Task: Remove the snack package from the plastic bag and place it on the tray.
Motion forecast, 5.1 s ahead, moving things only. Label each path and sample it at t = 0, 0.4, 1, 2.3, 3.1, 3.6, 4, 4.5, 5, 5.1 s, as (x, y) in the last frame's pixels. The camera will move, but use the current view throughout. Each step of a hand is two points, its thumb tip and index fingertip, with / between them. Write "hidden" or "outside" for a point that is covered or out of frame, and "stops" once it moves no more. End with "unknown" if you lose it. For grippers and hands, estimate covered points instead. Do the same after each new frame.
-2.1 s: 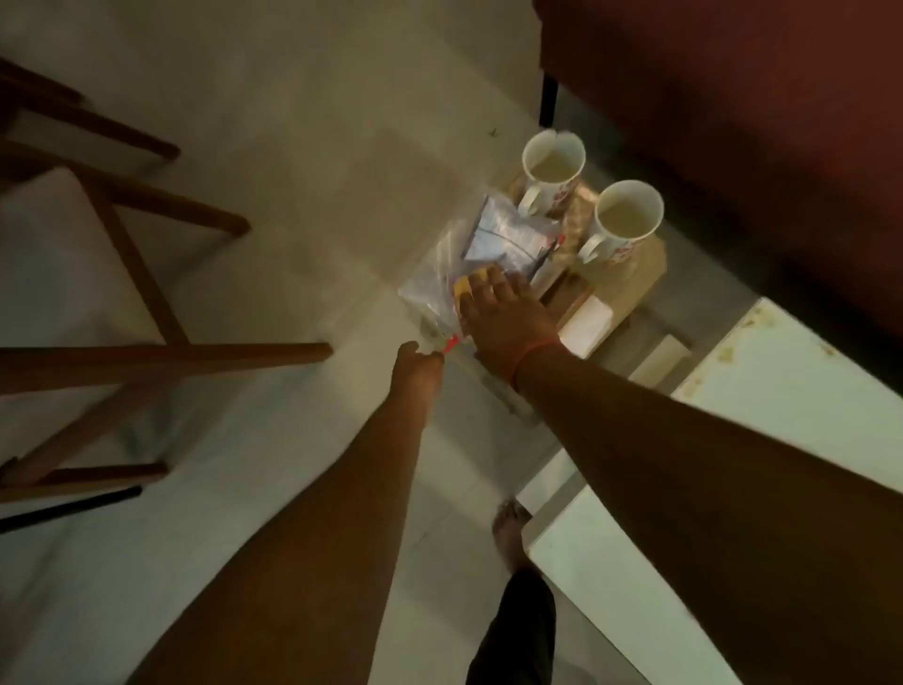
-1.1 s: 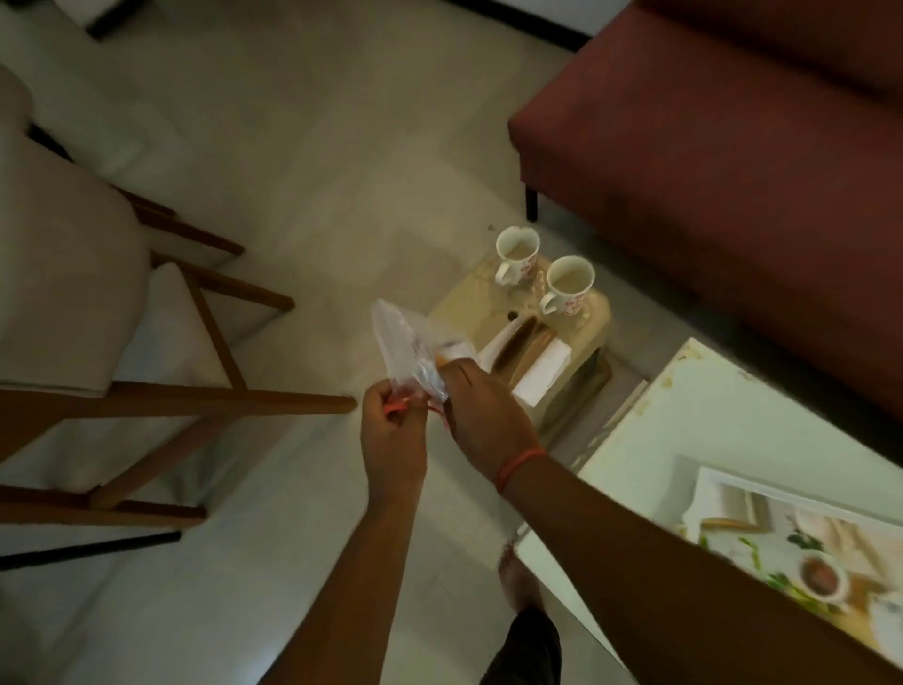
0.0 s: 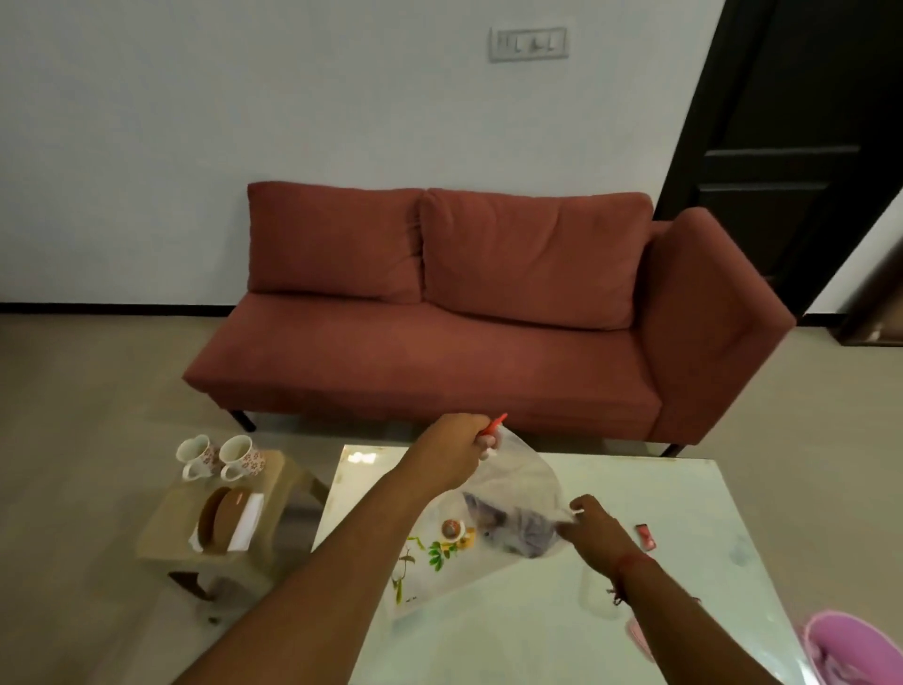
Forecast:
clear plastic bag with red zip: (511, 491) (467, 490) (509, 464) (469, 461) (470, 448) (449, 456) (460, 467) (479, 474) (490, 467) (486, 466)
yellow and red snack packet with silver back: (515, 527) (443, 511) (526, 496) (457, 483) (461, 479) (417, 485) (427, 493) (447, 466) (486, 469) (489, 464)
left hand: (485, 435)/(496, 449) (476, 431)/(490, 442) (420, 450)/(421, 451) (442, 409)/(466, 387) (368, 403)/(401, 388) (388, 400)/(430, 385) (400, 396)/(446, 387) (414, 394)/(452, 379) (471, 420)/(435, 394) (442, 424)/(427, 389)
right hand: (555, 527)/(568, 514) (506, 424)/(500, 423) (562, 395)/(552, 396) (459, 410)/(455, 404) (558, 422)/(557, 419) (532, 428)/(533, 416) (488, 423)/(484, 426) (488, 435)/(487, 446) (495, 401)/(500, 415) (506, 401)/(508, 414)

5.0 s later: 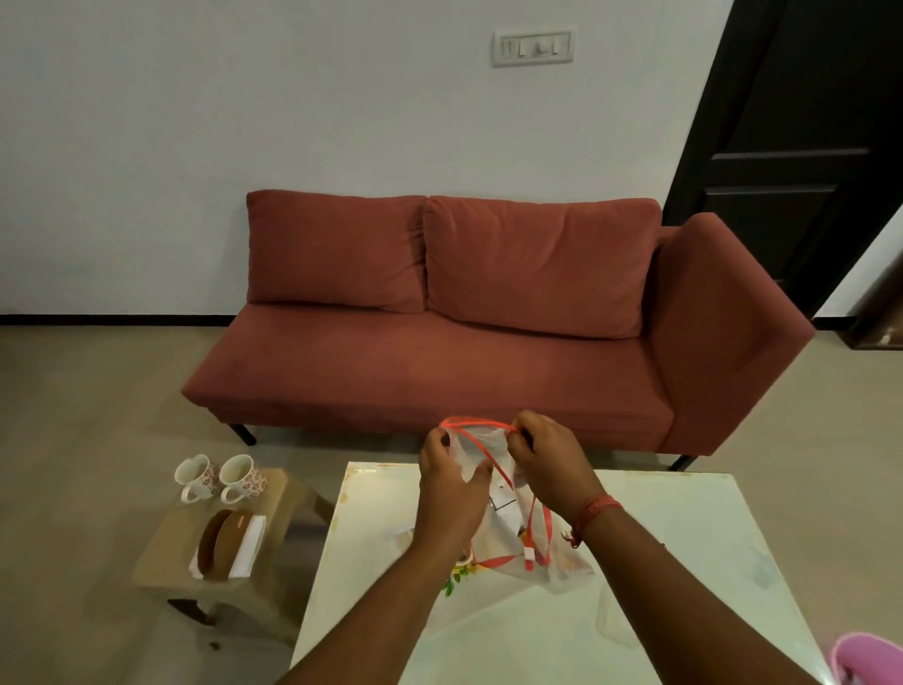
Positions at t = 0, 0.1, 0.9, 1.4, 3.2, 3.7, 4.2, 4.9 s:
clear plastic bag with red zip: (511, 506) (506, 503) (496, 495) (493, 515) hidden hidden (573, 472) (461, 444)
yellow and red snack packet with silver back: (505, 506) (507, 499) (490, 491) hidden hidden hidden (486, 463) (543, 473)
left hand: (489, 453)/(449, 424) (457, 456)/(440, 419) (437, 474)/(456, 433) (463, 488)/(482, 447) unknown
right hand: (514, 433)/(521, 450) (526, 432)/(529, 448) (536, 437)/(541, 452) (515, 473)/(501, 448) unknown

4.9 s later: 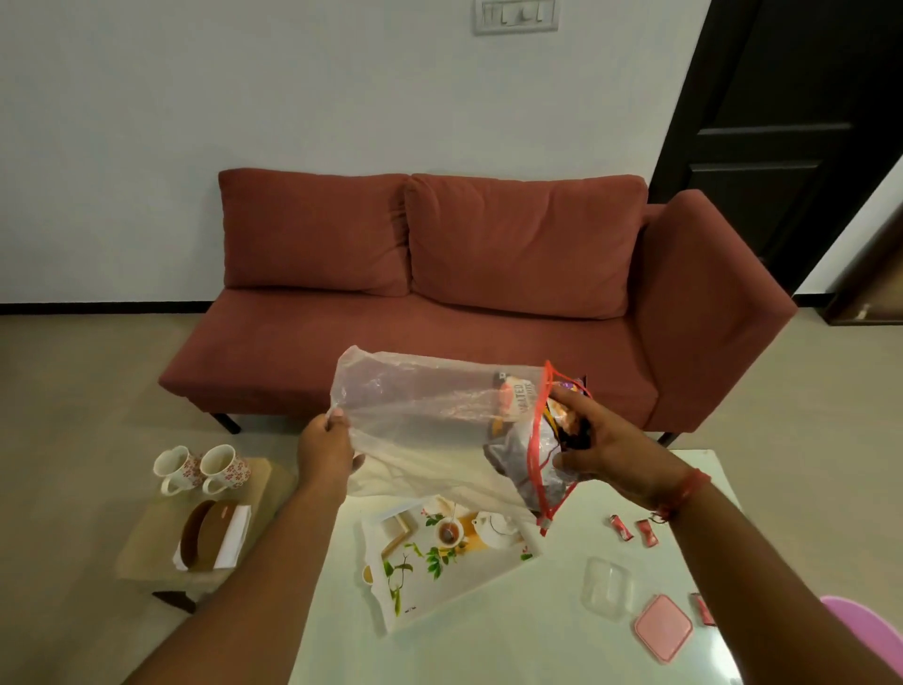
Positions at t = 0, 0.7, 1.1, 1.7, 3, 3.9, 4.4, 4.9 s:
clear plastic bag with red zip: (444, 431) (449, 438) (433, 448) (431, 433) (435, 423) (389, 508) (363, 555) (388, 594)
salted peanuts packet: (543, 405) (544, 426) (527, 463) (566, 384) (630, 367) (663, 362) (584, 424) (512, 513)
yellow and red snack packet with silver back: (528, 459) (552, 482) (568, 515) (583, 442) (585, 404) (607, 396) (546, 463) (484, 546)
left hand: (335, 409)/(349, 416) (337, 425)/(347, 425) (337, 442)/(347, 443) (322, 450)/(329, 456) (338, 424)/(346, 433) unknown
right hand: (557, 467)/(538, 395) (577, 469)/(536, 438) (566, 481)/(512, 455) (603, 422)/(566, 371) (604, 402)/(616, 345) (634, 409)/(645, 356) (578, 469)/(570, 417) (506, 529)/(496, 507)

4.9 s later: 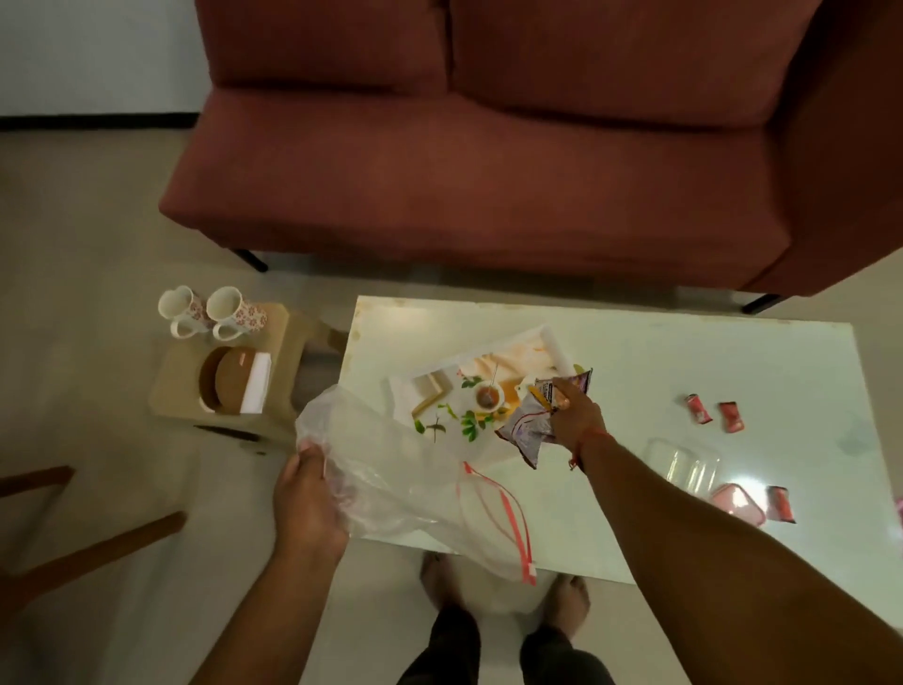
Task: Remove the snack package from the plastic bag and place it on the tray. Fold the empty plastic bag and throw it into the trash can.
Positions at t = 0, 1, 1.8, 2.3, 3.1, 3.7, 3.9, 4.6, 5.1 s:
clear plastic bag with red zip: (409, 487) (368, 459) (465, 208) (776, 236) outside outside outside outside outside
salted peanuts packet: (567, 390) (526, 381) stops
yellow and red snack packet with silver back: (529, 425) hidden (499, 413) stops
left hand: (323, 442)/(331, 434) (294, 373)/(322, 379) (350, 262)/(399, 267) (521, 216)/(531, 206) (678, 227)/(719, 91) outside unknown
right hand: (559, 410)/(549, 383) (445, 429)/(453, 386) (592, 234)/(568, 206) outside outside unknown

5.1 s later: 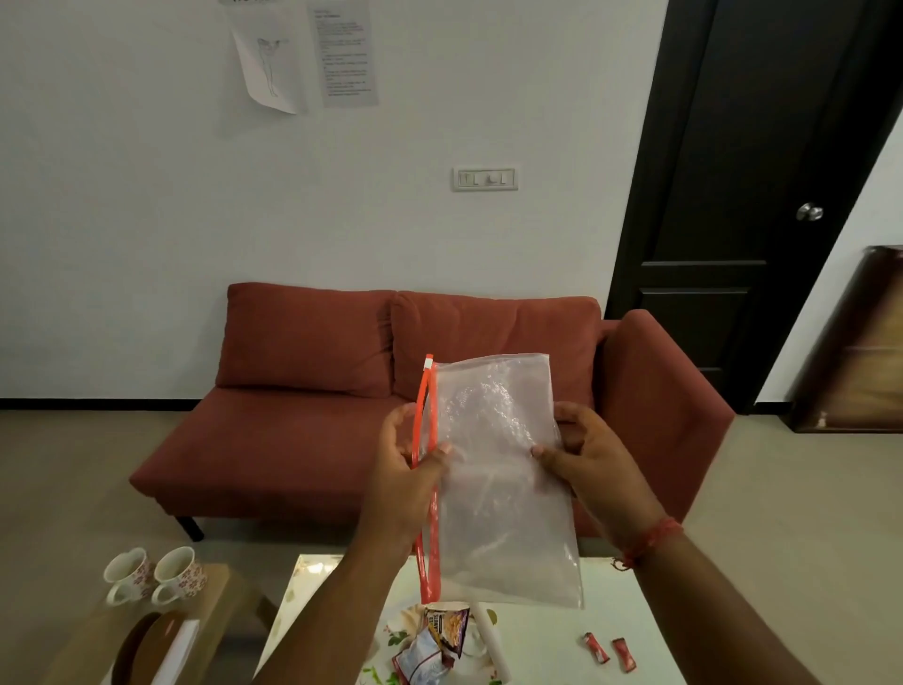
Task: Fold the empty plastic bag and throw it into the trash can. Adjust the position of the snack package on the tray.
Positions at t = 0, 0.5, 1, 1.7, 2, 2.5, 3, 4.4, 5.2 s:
clear plastic bag with red zip: (497, 480) (505, 461) (492, 450) (486, 460) (484, 468) (499, 493) (656, 579) outside outside
left hand: (452, 442)/(427, 407) (459, 434)/(451, 400) (460, 448)/(459, 413) (432, 410)/(435, 423) (437, 416)/(435, 428) (460, 468)/(446, 448) (627, 552)/(619, 506) outside (489, 634)/(468, 592)
right hand: (531, 446)/(539, 411) (543, 425)/(538, 402) (531, 448)/(532, 402) (527, 415)/(528, 415) (501, 472)/(511, 430) (526, 497)/(538, 464) (703, 608)/(705, 576) outside (534, 647)/(553, 613)

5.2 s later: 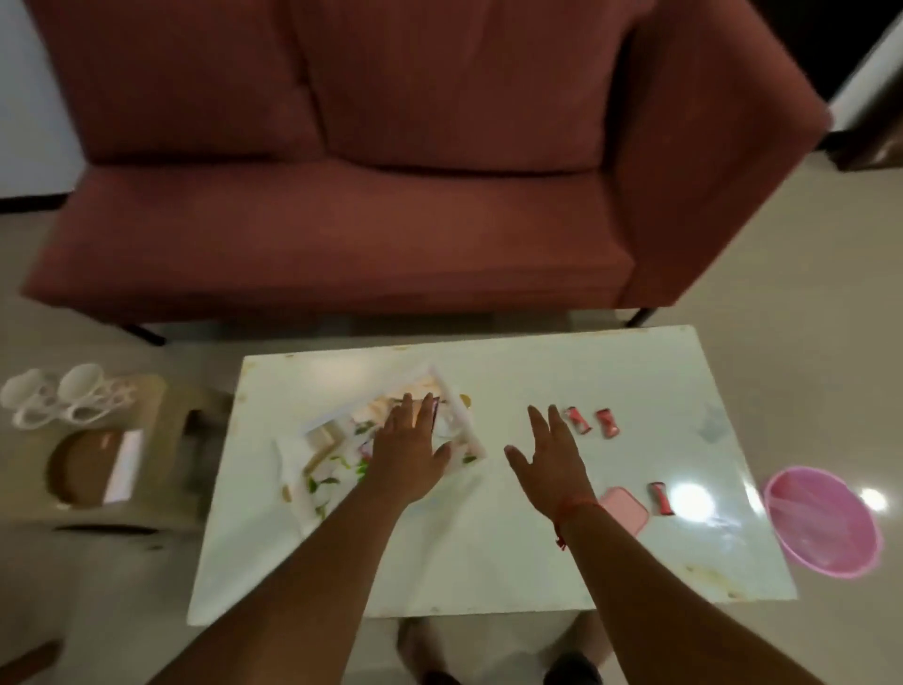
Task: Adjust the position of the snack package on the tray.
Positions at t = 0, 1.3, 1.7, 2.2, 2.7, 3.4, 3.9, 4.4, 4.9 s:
salted peanuts packet: hidden (414, 407) (436, 388) (430, 405) (435, 382) stops
yellow and red snack packet with silver back: (400, 450) (400, 450) (400, 450) (400, 450) (400, 450) (388, 451) (382, 461) (394, 455) (413, 451)
left hand: (453, 437)/(426, 392) (403, 419)/(400, 432) (406, 386)/(407, 397) (426, 382)/(431, 371) (416, 401)/(419, 391) (369, 462)/(367, 457) (372, 458)/(392, 467) (398, 459)/(389, 434) (421, 459)/(407, 432)
right hand: (509, 446)/(534, 406) (426, 418)/(429, 402) (441, 409)/(450, 399) (441, 396)/(453, 379) (440, 377)/(451, 378) (405, 451)/(414, 447) (408, 455)/(392, 456) (420, 449)/(423, 446) (434, 425)/(440, 432)

